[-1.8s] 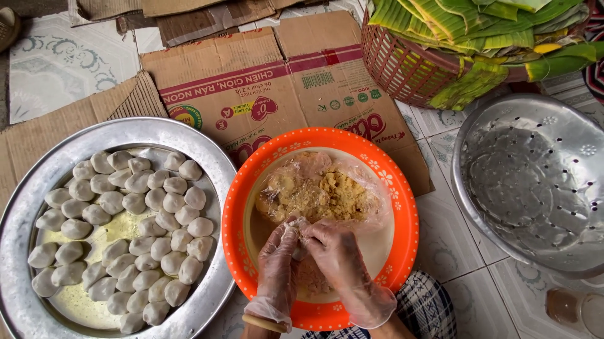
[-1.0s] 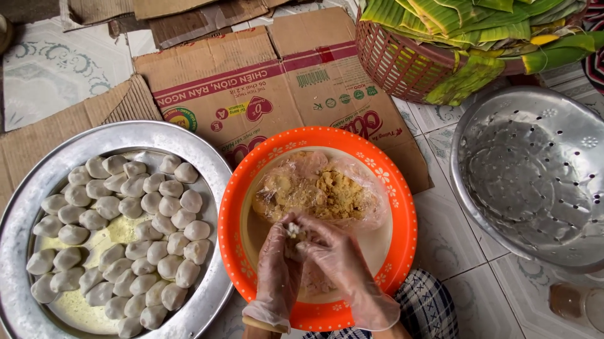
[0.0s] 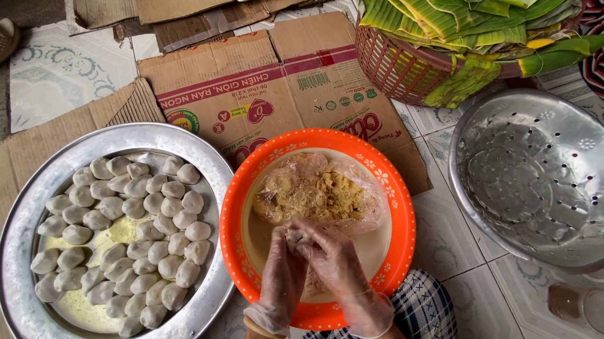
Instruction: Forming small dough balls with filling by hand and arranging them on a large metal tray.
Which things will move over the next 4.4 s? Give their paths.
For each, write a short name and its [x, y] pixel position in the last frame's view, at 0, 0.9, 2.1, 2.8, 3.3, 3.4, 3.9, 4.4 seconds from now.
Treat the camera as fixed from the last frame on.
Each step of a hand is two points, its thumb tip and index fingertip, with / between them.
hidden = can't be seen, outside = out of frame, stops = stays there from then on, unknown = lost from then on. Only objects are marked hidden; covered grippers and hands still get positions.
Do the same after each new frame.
white filled dough ball: [297, 239] [304, 243] hidden [319, 261] [335, 270] [333, 269] [321, 262] [298, 256]
left hand: [286, 233]/[301, 227] [299, 236]/[303, 223] [298, 237]/[293, 209] [281, 227]/[284, 199] [289, 214]/[298, 218] [291, 218]/[304, 223] [269, 230]/[278, 209] [283, 246]/[298, 231]
right hand: [299, 251]/[296, 228] [308, 250]/[305, 234] [313, 237]/[299, 249] [321, 231]/[309, 243] [323, 233]/[305, 220] [312, 245]/[299, 241] [319, 230]/[301, 216] [329, 234]/[313, 218]

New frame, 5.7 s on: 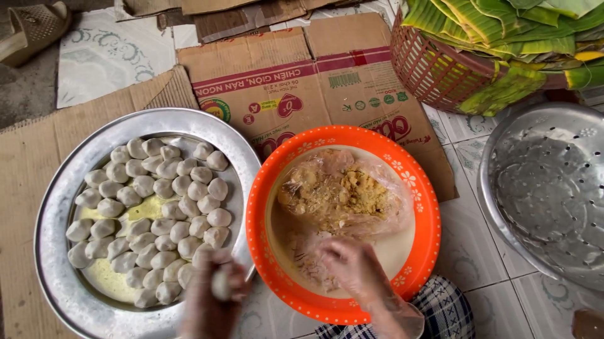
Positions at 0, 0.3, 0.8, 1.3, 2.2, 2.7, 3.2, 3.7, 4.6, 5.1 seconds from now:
white filled dough ball: [224, 282] [135, 282] [91, 264] hidden hidden hidden [133, 221] stops
left hand: [210, 253]/[226, 255] [116, 279]/[133, 265] [96, 277]/[100, 262] [125, 233]/[126, 221] [150, 219]/[136, 207] [139, 227]/[135, 217] [133, 258]/[138, 251] [175, 243]/[177, 235] [160, 218]/[162, 201] [176, 176]/[166, 173]
right hand: [324, 257]/[320, 246] [322, 270]/[315, 260] [349, 251]/[342, 242] [344, 264]/[339, 254] [356, 272]/[349, 260] [346, 273]/[339, 260] [341, 269]/[334, 256] [340, 270]/[334, 256] [350, 273]/[342, 260] [350, 283]/[345, 271]

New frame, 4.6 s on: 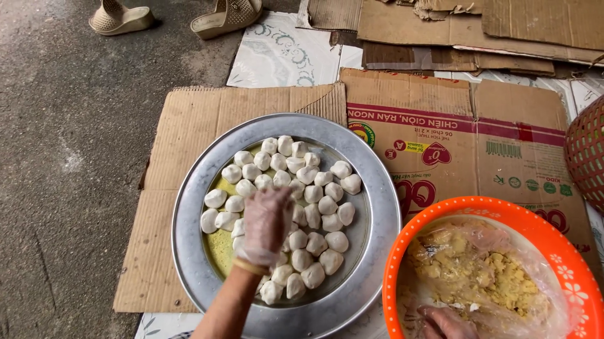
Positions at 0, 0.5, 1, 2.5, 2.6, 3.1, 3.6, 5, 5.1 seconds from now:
white filled dough ball: [307, 174] [312, 168] [313, 166] [338, 265] [335, 264] [299, 265] [321, 277] [346, 253] [347, 251]
left hand: [292, 202]/[299, 188] [306, 171]/[300, 165] [303, 169]/[303, 161] [271, 238]/[277, 220] [259, 233]/[265, 218] [258, 238]/[270, 213] [287, 250]/[303, 222] [224, 239]/[226, 229] [235, 247]/[242, 234]
right hand: [427, 330]/[422, 313] outside/[414, 326] [426, 331]/[424, 316] [338, 235]/[328, 247] [336, 233]/[327, 251] [309, 258]/[288, 243] [326, 247]/[315, 245] [340, 273]/[345, 236] [341, 271]/[348, 230]

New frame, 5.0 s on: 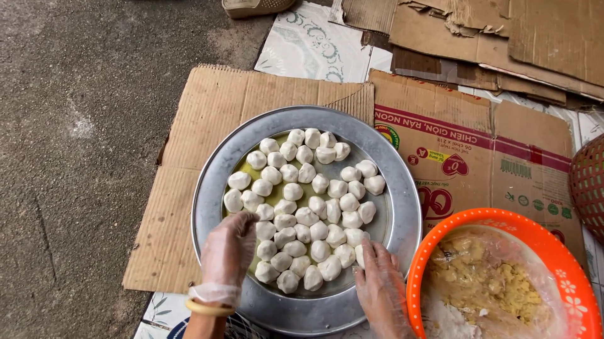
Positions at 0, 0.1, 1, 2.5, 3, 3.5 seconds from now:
white filled dough ball: [361, 254] [362, 252] [388, 228] stops
orange plastic basin of filling: [503, 292] [503, 292] [503, 292] [490, 289] [541, 217] [541, 178]
left hand: [255, 226]/[258, 217] [266, 235]/[273, 224] [314, 264]/[322, 241] [347, 280]/[355, 267] unknown
right hand: [356, 273]/[365, 238] [356, 270]/[367, 233] [373, 259]/[378, 231] [423, 314]/[426, 311] [480, 252]/[481, 248] [390, 292]/[401, 269]

